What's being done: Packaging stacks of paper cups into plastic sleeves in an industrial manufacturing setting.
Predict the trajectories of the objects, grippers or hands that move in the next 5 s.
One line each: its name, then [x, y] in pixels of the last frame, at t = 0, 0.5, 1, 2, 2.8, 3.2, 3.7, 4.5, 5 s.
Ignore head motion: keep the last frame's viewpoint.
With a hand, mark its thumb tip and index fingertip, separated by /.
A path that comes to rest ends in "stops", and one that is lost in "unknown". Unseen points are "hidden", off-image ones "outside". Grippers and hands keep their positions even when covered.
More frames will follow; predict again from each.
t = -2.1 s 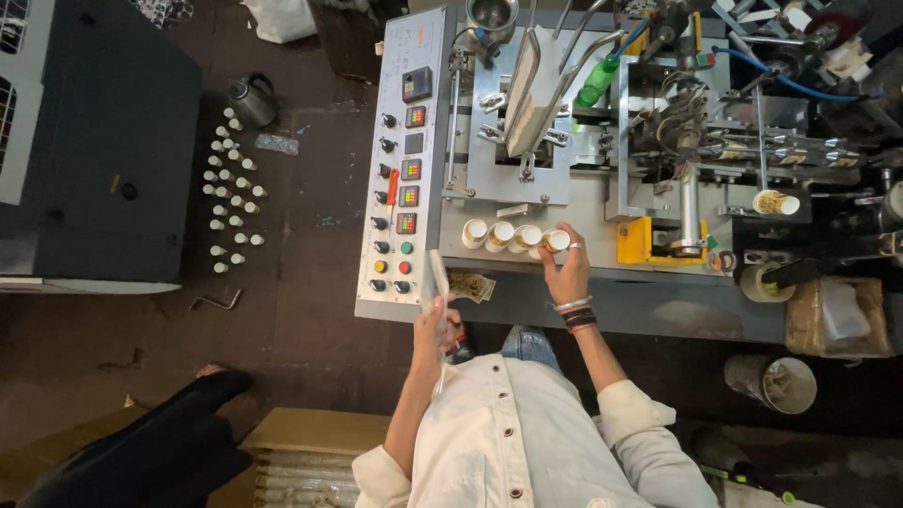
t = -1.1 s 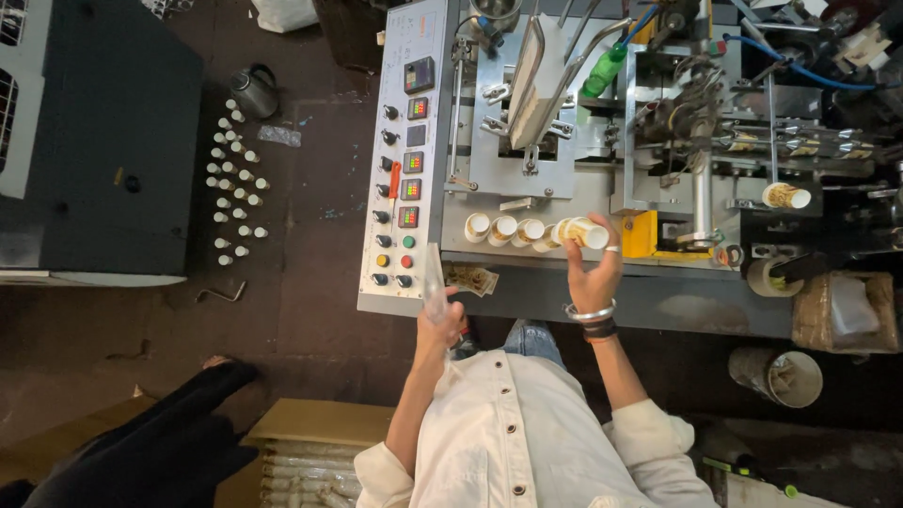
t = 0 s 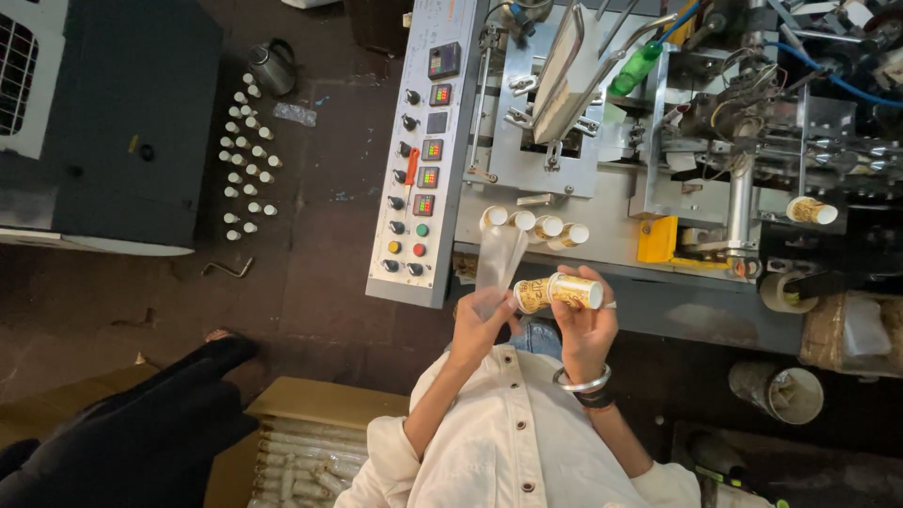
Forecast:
stack of paper cups: [571, 292] [582, 291] [556, 296] [604, 238] [585, 225] [577, 238] stops
short stack of paper cups: hidden hidden [523, 334] [479, 273] [492, 285] [492, 285] [494, 286] [523, 308] [571, 309]
clear plastic sleeves: [495, 268] [494, 269] [496, 273] [444, 269] [447, 277] [445, 277] [449, 276] [479, 270] [520, 274]
left hand: [514, 300]/[518, 305] [514, 303]/[516, 303] [516, 305]/[519, 307] [468, 284]/[476, 303] [478, 291]/[481, 291] [480, 291]/[485, 289] [481, 290]/[484, 289] [509, 290]/[513, 296] [541, 299]/[551, 310]
right hand: [557, 304]/[582, 271] [570, 298]/[599, 269] [542, 308]/[566, 276] [588, 243]/[614, 224] [571, 231]/[592, 215] [563, 245]/[584, 226] [569, 242]/[590, 220] [575, 299]/[585, 273] [571, 321]/[600, 305]

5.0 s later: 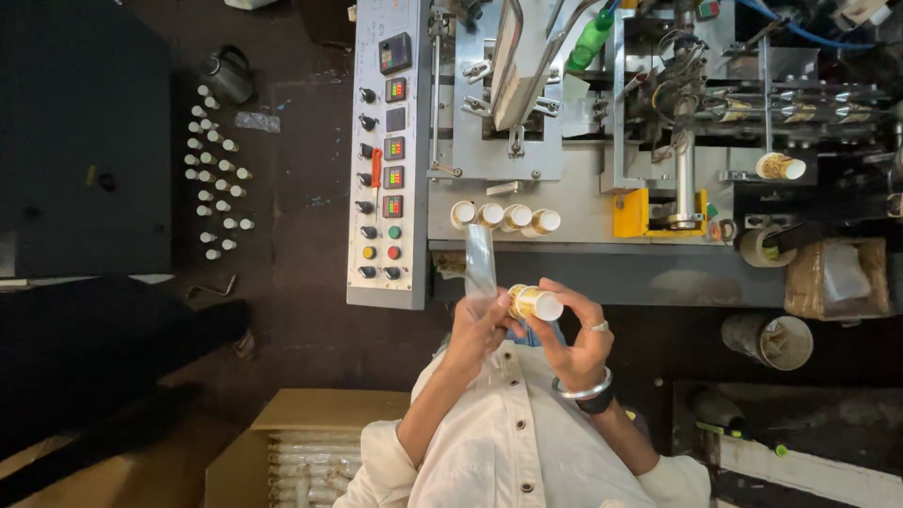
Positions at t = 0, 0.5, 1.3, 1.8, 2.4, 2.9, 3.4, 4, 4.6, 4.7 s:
stack of paper cups: [543, 222] [543, 222] [543, 222] [543, 222] [540, 215] [570, 207] [578, 207] [557, 219] [578, 215] [581, 213]
short stack of paper cups: [533, 302] [579, 296] outside hidden hidden hidden hidden hidden hidden hidden
clear plastic sleeves: [480, 271] [524, 265] [549, 263] [492, 279] [423, 339] [416, 330] [420, 324] [423, 314] [436, 301] [436, 300]
left hand: [503, 295]/[516, 303] [554, 314]/[551, 315] [545, 279]/[566, 268] [501, 288]/[512, 276] [432, 338]/[445, 337] [429, 331]/[441, 340] [432, 324]/[443, 325] [442, 324]/[450, 318] [446, 310]/[453, 308] [446, 310]/[453, 309]
right hand: [532, 315]/[559, 296] [577, 310]/[583, 278] outside [856, 210]/[891, 206] [529, 228]/[545, 200] [553, 218]/[563, 194] [568, 218]/[584, 187] [547, 230]/[562, 204] [561, 225]/[578, 198] [561, 224]/[578, 200]

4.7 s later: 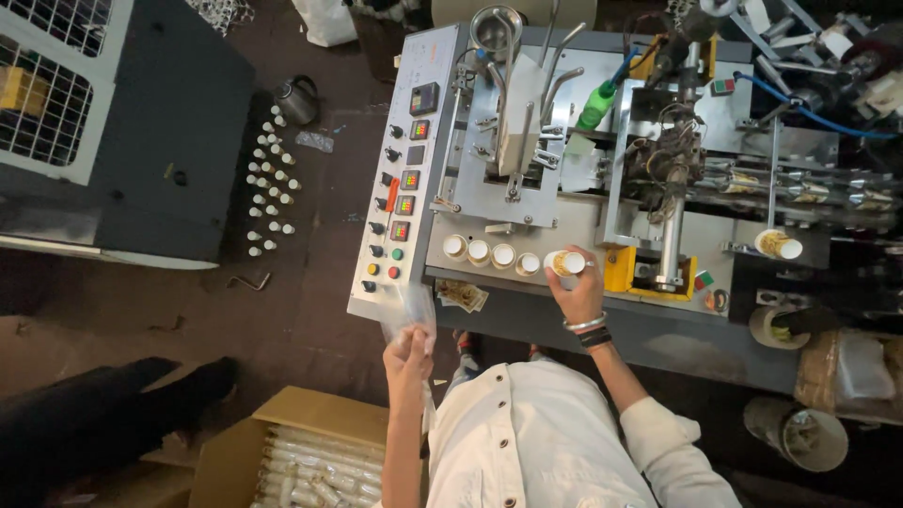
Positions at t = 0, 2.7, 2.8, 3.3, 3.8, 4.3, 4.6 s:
stack of paper cups: [567, 262] [507, 281] [507, 281] [510, 260] [524, 303] [505, 325] [492, 363]
clear plastic sleeves: [412, 322] [540, 312] [551, 322] [485, 286] [500, 297] [480, 296] [478, 289]
left hand: [419, 332]/[427, 333] [520, 337]/[524, 330] [536, 353]/[536, 349] [504, 272]/[509, 267] [517, 295]/[523, 296] [497, 313]/[509, 306] [498, 315]/[500, 313]

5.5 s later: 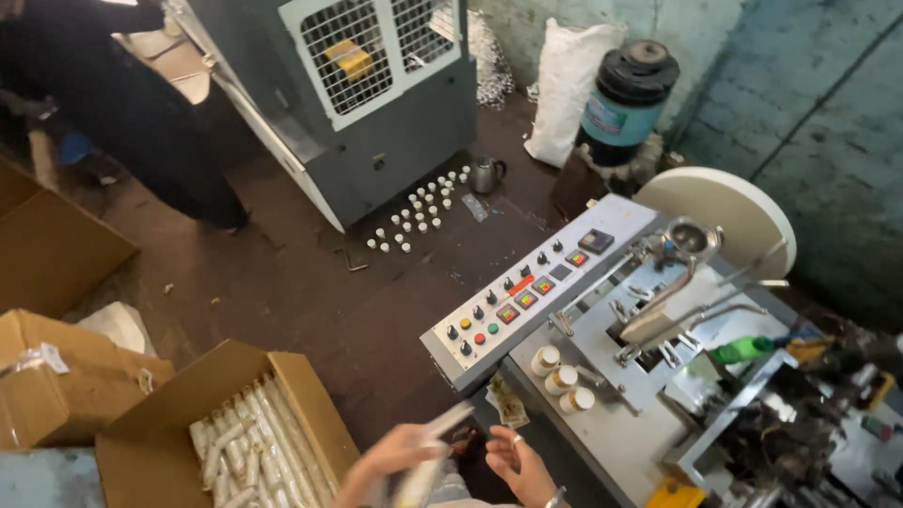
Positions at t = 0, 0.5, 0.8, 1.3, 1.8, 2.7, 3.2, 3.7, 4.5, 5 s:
stack of paper cups: [576, 401] [576, 401] [576, 401] [576, 401] [576, 401] [576, 401] [576, 401] [534, 458] [474, 482] [255, 446]
clear plastic sleeves: [449, 421] [496, 415] [542, 418] [558, 422] [556, 422] [550, 434] [552, 403] [519, 407] [493, 403] [502, 412]
left hand: [433, 457]/[429, 451] [480, 438]/[474, 407] [532, 463]/[530, 404] [546, 434]/[543, 433] [542, 429]/[545, 448] [548, 463]/[547, 465] [570, 416]/[574, 419] [539, 438]/[545, 439] [495, 437]/[507, 436] [290, 482]/[308, 474]
right hand: [494, 452]/[495, 428] [509, 441]/[506, 429] [535, 434]/[533, 439] [568, 434]/[565, 428] [609, 452]/[596, 462] [545, 467]/[543, 480] [604, 411]/[602, 409] [564, 431]/[562, 432] [500, 438]/[495, 427] [503, 430]/[499, 422]

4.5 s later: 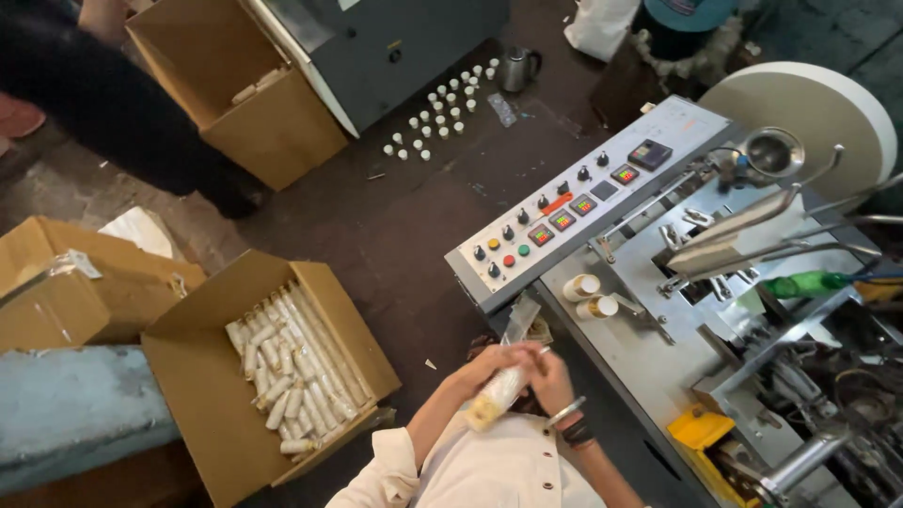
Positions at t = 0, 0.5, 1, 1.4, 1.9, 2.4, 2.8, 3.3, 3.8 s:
stack of paper cups: [497, 397] [285, 351] hidden hidden hidden hidden hidden hidden hidden
stack of paper cups: [598, 308] [598, 308] [598, 308] [598, 308] [598, 308] [598, 308] [598, 308] [585, 328] [500, 401]
clear plastic sleeves: [519, 325] [529, 334] [540, 345] [553, 363] [556, 375] [544, 378] [548, 400] hidden hidden
left hand: [521, 357]/[533, 356] [321, 384]/[337, 377] [537, 390]/[527, 336] [545, 354]/[543, 360] [563, 358]/[569, 361] [559, 359]/[553, 366] [554, 380]/[554, 385] [560, 326]/[566, 326] [557, 364]/[561, 365]
right hand: [524, 358]/[520, 346] [527, 349]/[523, 341] [532, 358]/[530, 358] [572, 369]/[573, 366] [582, 353]/[575, 346] [582, 368]/[571, 379] [572, 391]/[568, 400] [602, 328]/[604, 321] [555, 372]/[542, 378]

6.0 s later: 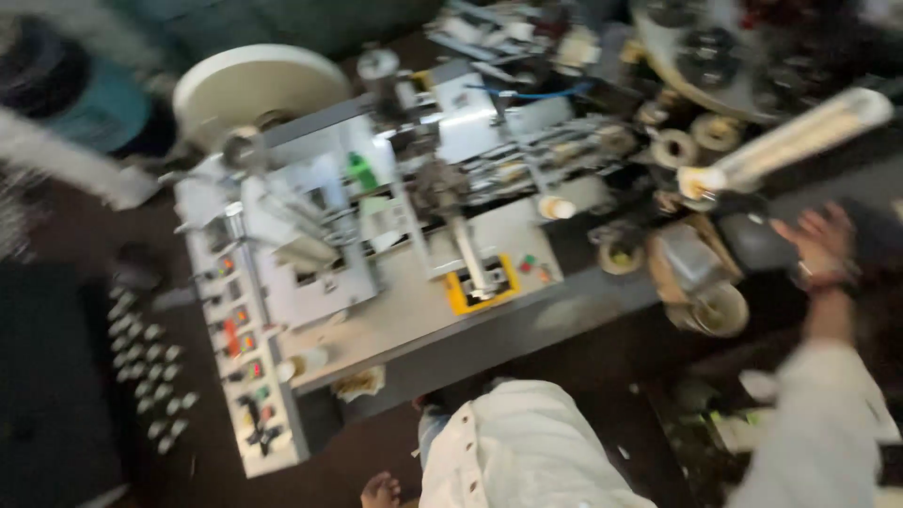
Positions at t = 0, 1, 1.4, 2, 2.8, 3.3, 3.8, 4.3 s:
long stack of paper cups: [783, 145] hidden hidden [374, 357] [406, 273] [400, 292] [386, 370] [321, 434]
left hand: [391, 474]/[391, 471] [419, 447]/[413, 439] [322, 421]/[274, 346] [237, 501]/[233, 484] [284, 470]/[279, 400] [272, 471]/[267, 400] [272, 484]/[280, 416] [279, 458]/[276, 415]
right hand: [781, 219]/[809, 217] [519, 244]/[499, 220] unknown

